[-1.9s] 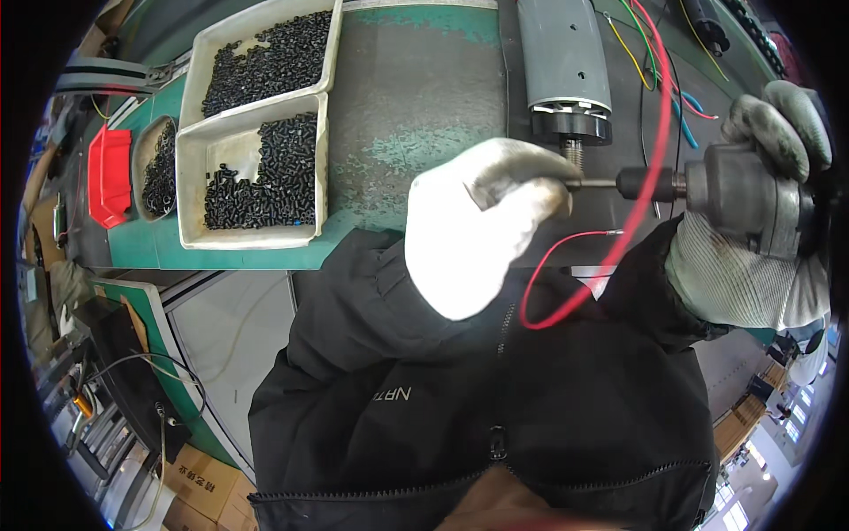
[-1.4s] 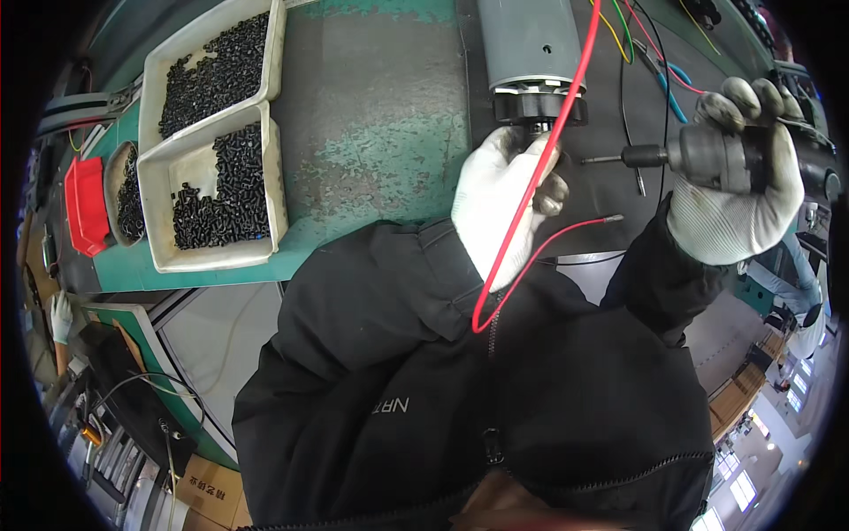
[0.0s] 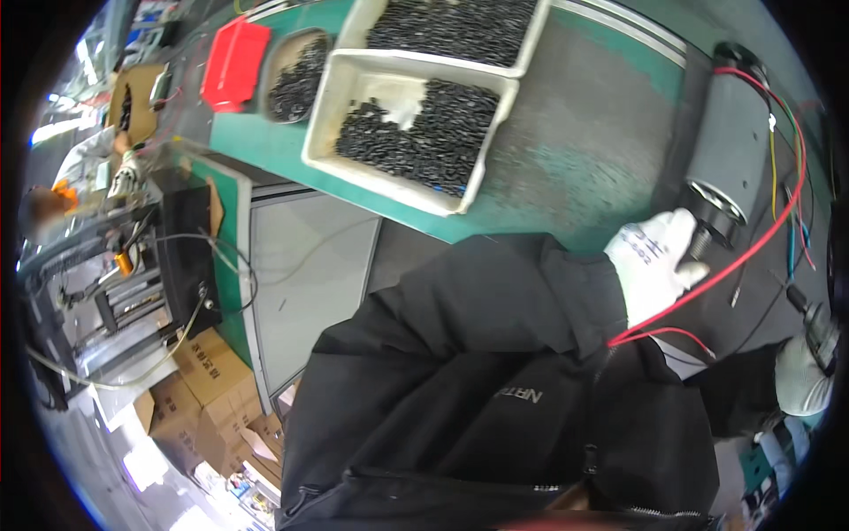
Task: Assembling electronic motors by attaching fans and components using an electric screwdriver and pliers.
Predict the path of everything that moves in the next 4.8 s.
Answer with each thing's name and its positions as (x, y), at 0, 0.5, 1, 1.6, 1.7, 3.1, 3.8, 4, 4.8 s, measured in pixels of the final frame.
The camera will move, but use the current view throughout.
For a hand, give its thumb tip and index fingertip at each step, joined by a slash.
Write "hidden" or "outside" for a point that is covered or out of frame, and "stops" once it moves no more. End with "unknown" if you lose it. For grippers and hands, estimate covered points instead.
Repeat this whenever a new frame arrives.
electric screwdriver: hidden hidden (799, 379) (787, 368) (786, 363) (779, 280) (822, 343) hidden hidden
grey motor with fan and wires: (731, 146) (730, 155) (730, 155) (730, 155) (730, 155) (728, 167) (730, 161) (739, 159) (739, 159)
left hand: (693, 263)/(685, 238) (374, 97)/(358, 88) (691, 321)/(683, 328) (683, 309)/(686, 320) (684, 312)/(682, 335) (703, 248)/(705, 255) (694, 276)/(690, 249) (682, 300)/(705, 252) (271, 71)/(263, 67)

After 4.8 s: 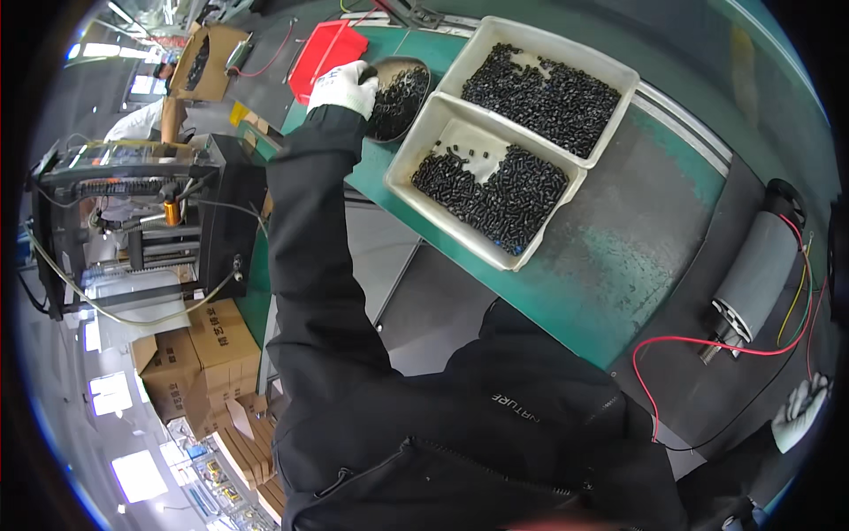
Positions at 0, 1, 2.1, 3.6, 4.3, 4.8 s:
blue-handled pliers: hidden (800, 377) (800, 378) (757, 398) (757, 365) (809, 290)
grey motor with fan and wires: (759, 272) (759, 272) (759, 272) (759, 272) (759, 272) (742, 257)
small black retaining ring: hidden hidden hidden (743, 346) (738, 322) (830, 265)
left hand: (374, 78)/(367, 71) (388, 70)/(386, 60) (399, 71)/(380, 66) (737, 352)/(746, 327) (741, 338)/(745, 309) (789, 223)/(757, 194)

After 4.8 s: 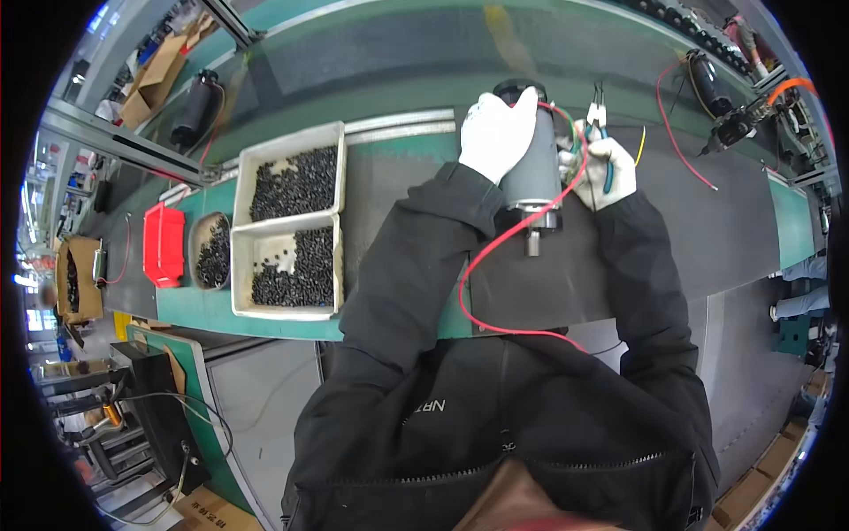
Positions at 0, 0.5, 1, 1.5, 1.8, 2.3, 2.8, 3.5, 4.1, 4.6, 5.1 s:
blue-handled pliers: (597, 119) (695, 211) (685, 211) (698, 200) (698, 217) (676, 256) (677, 249) (680, 240) (685, 230) (701, 254) (678, 261)
grey motor with fan and wires: (531, 162) (599, 220) (594, 250) (596, 282) (586, 278) (588, 271) (588, 272) (596, 263) (591, 232) (591, 276) (589, 283)
small black retaining ring: (598, 84) (626, 214) (617, 236) hidden hidden hidden hidden (609, 248) (602, 221) (610, 261) (605, 266)
left hand: (532, 101)/(498, 110) (614, 283)/(611, 124) (618, 321)/(616, 220) (610, 272)/(610, 233) (603, 286)/(604, 241) (608, 313)/(608, 252) (606, 333)/(603, 258) (611, 336)/(610, 247) (598, 306)/(631, 195) (607, 346)/(619, 223) (607, 345)/(603, 221)
right hand: (597, 149)/(579, 129) (706, 245)/(678, 176) (716, 217)/(671, 154) (684, 225)/(685, 178) (688, 244)/(683, 181) (690, 285)/(672, 205) (689, 278)/(671, 203) (691, 269)/(673, 193) (706, 269)/(691, 192) (708, 287)/(696, 207) (694, 300)/(676, 219)

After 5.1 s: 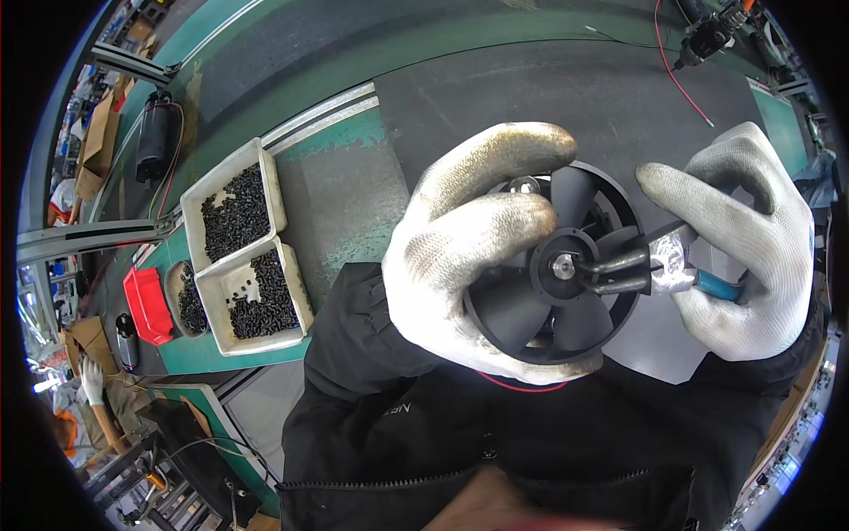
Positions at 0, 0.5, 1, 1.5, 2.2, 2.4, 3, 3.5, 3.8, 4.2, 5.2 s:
blue-handled pliers: (671, 262) (669, 260) (671, 253) (674, 259) (699, 263) (710, 232) (670, 141) stops
grey motor with fan and wires: (560, 265) (560, 262) (564, 253) (569, 253) (571, 247) (552, 262) (623, 124) outside outside stops
grey motor with fan and wires: (158, 138) (158, 138) (158, 138) (158, 138) (158, 138) (158, 138) (158, 138) (158, 138) (158, 138) (110, 174) (299, 73)
small black retaining ring: (564, 267) (564, 265) (568, 258) (571, 260) (581, 264) (555, 277) hidden hidden hidden hidden hidden
left hand: (582, 359)/(547, 211) (577, 359)/(556, 204) (582, 356)/(565, 197) (590, 349)/(573, 217) (588, 353)/(587, 230) (558, 361)/(552, 232) (598, 226)/(532, 56) (206, 375)/(205, 369) (215, 359)/(206, 367) (219, 344)/(204, 355) (205, 372)/(193, 378)
right hand: (699, 279)/(665, 177) (704, 279)/(664, 176) (691, 245)/(659, 170) (703, 254)/(663, 174) (731, 277)/(706, 174) (712, 229)/(675, 139) (559, 212)/(575, 150) outside outside (164, 154)/(181, 155) (423, 83)/(462, 78)

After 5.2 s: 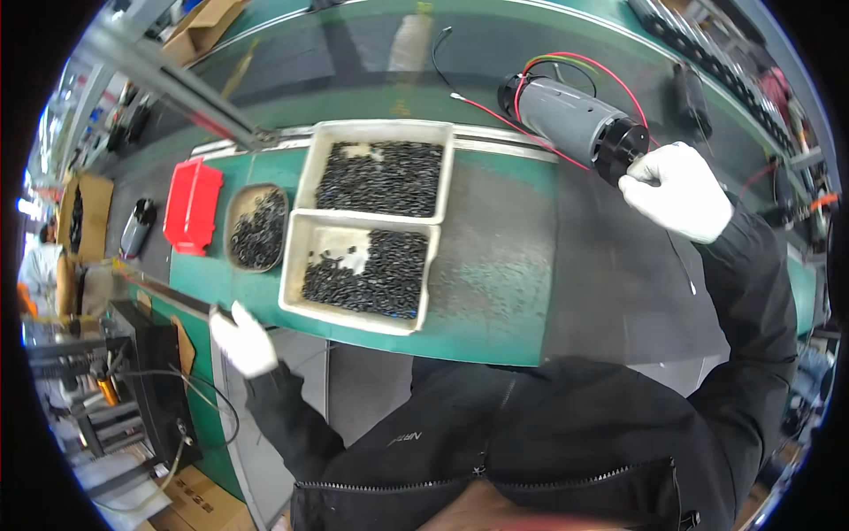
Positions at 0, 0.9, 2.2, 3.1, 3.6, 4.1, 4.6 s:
electric screwdriver: (785, 196) hidden hidden (782, 269) (731, 320) (734, 324) (718, 314)
grey motor with fan and wires: (570, 119) (608, 104) (597, 215) stops
left hand: (233, 305)/(212, 303) (608, 174)/(584, 138) (358, 147)/(350, 134) (559, 330)/(552, 274) (616, 305)/(633, 293) (616, 306)/(626, 303) (601, 293)/(602, 303)
right hand: (634, 188)/(652, 198) (668, 98)/(695, 112) (675, 342)/(659, 317) (778, 262)/(784, 221) (785, 344)/(785, 287) (769, 338)/(759, 277) (767, 312)/(743, 255)

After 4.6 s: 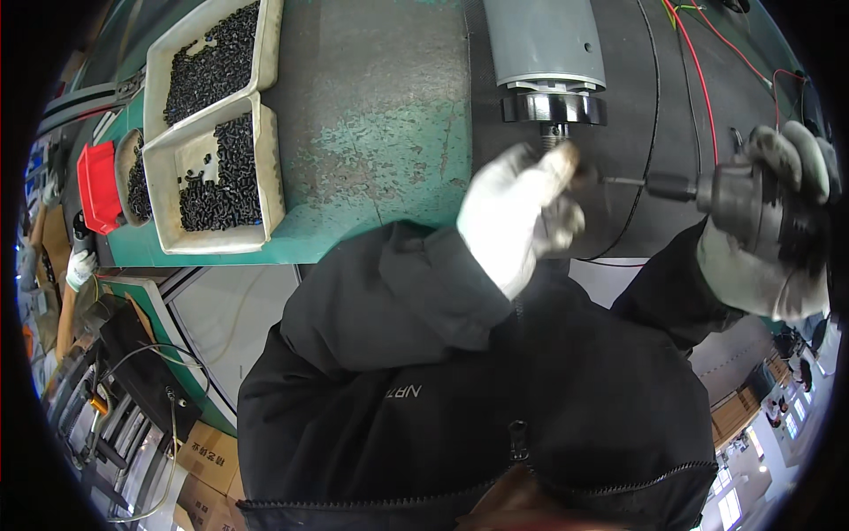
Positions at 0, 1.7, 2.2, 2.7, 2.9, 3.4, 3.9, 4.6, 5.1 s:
electric screwdriver: (756, 210) (763, 183) (755, 163) (778, 199) (793, 228) (770, 217) (743, 182) (704, 178) (698, 167)
grey motor with fan and wires: (545, 42) (546, 15) (569, 29) (569, 29) (569, 29) (569, 29) (569, 29) (572, 45) (577, 43)
left hand: (556, 142)/(567, 158) (576, 160)/(557, 158) (187, 164)/(175, 169) (463, 172)/(496, 113) (531, 148)/(587, 137) (563, 147)/(595, 157) (543, 131)/(591, 162) (580, 147)/(587, 163) (571, 137)/(583, 173)

